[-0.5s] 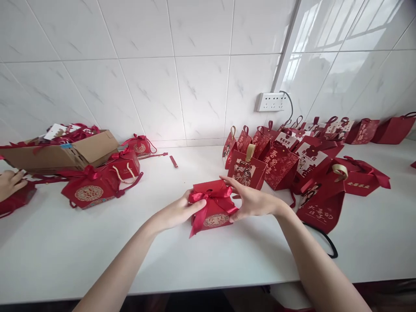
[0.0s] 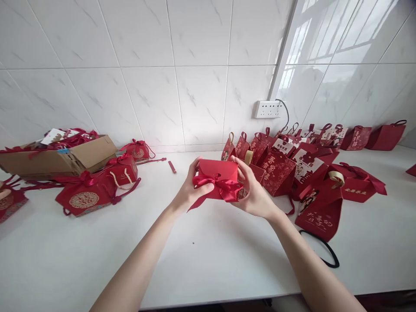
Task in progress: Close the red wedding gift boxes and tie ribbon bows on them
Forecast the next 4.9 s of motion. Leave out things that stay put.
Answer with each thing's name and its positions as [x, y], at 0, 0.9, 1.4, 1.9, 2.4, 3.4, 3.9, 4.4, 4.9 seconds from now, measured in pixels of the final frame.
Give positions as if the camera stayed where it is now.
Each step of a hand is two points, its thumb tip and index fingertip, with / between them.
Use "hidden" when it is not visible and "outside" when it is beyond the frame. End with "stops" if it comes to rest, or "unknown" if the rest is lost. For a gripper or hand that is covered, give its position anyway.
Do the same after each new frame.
red gift box with satin bow: [217, 180] [211, 189] stops
left hand: [216, 183]/[203, 156] [212, 187]/[197, 173] [212, 189]/[201, 180] [213, 190]/[202, 180] [214, 189]/[202, 180] [202, 186]/[197, 191] [196, 184]/[189, 194] [196, 184]/[192, 192] [209, 188]/[197, 174]
right hand: [225, 200]/[234, 157] [226, 180]/[229, 188] [225, 180]/[229, 187] [220, 191]/[224, 187] [228, 185]/[228, 177] [217, 207]/[221, 170] stops

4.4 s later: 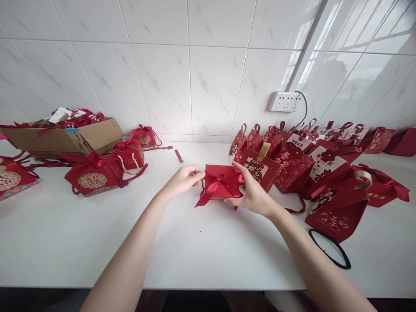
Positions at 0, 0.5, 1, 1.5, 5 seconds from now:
left hand: [207, 173]/[201, 181] [220, 179]/[206, 164] [222, 178]/[210, 169] [220, 176]/[213, 169] unknown

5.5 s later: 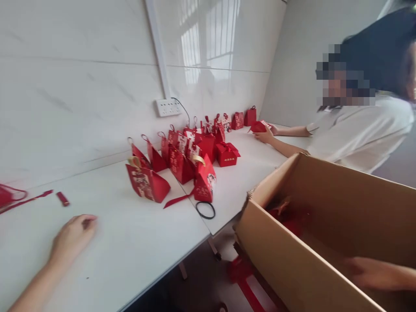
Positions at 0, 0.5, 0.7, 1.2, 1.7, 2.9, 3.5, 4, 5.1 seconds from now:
red gift box with ribbon and gold cord handles: outside outside outside outside outside [101, 217] [96, 219] [96, 219] [91, 222]
left hand: [93, 219]/[95, 220] [74, 224]/[73, 216] [32, 237]/[23, 225] outside [15, 213]/outside [80, 228]/[75, 207] [85, 227]/[71, 211] [86, 223]/[63, 214] [29, 223]/[33, 229]

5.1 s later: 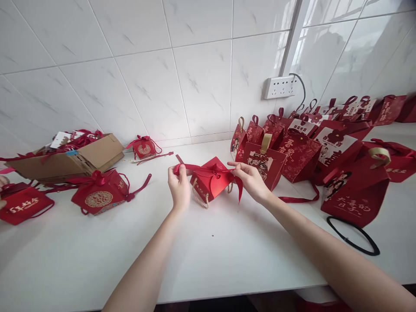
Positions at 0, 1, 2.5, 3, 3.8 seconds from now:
red gift box with ribbon and gold cord handles: [211, 181] [221, 191] [220, 195] stops
left hand: [183, 165]/[183, 170] [163, 167]/[162, 172] [172, 122]/[168, 128] [196, 112]/[195, 123] [199, 111]/[196, 121]
right hand: [232, 171]/[239, 177] [260, 154]/[264, 160] [248, 192]/[260, 194] [218, 130]/[214, 128] [239, 180]/[233, 174]

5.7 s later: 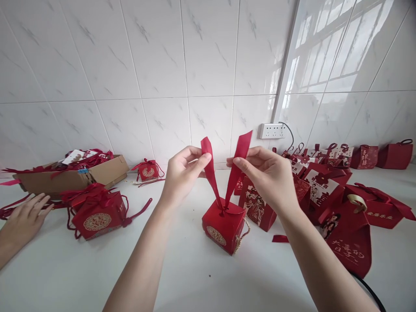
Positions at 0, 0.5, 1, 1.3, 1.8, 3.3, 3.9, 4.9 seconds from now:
red gift box with ribbon and gold cord handles: [224, 226] [220, 244] [221, 243] [220, 244] [220, 244] [222, 229] [230, 235] [231, 235]
left hand: [211, 154]/[208, 159] [193, 160]/[188, 167] [171, 206]/[165, 212] [165, 215]/[163, 217] [186, 211]/[185, 217] [207, 219]/[195, 225] [215, 225]/[203, 230] [222, 215]/[217, 223]
right hand: [235, 159]/[238, 163] [254, 163]/[258, 172] [294, 224]/[298, 232] [301, 243]/[305, 253] [285, 268]/[287, 259] [238, 216]/[246, 221] [236, 210]/[232, 214] [226, 212]/[225, 208]

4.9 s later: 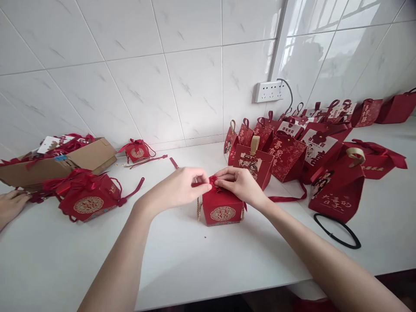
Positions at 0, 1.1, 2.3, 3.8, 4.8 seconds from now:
left hand: [210, 185]/[206, 193] [218, 185]/[219, 191] [211, 180]/[213, 181] [215, 184]/[221, 192] [212, 187]/[212, 198]
right hand: [216, 182]/[215, 178] [217, 181]/[218, 183] [214, 191]/[214, 193] [220, 184]/[222, 184] [223, 188]/[225, 194]

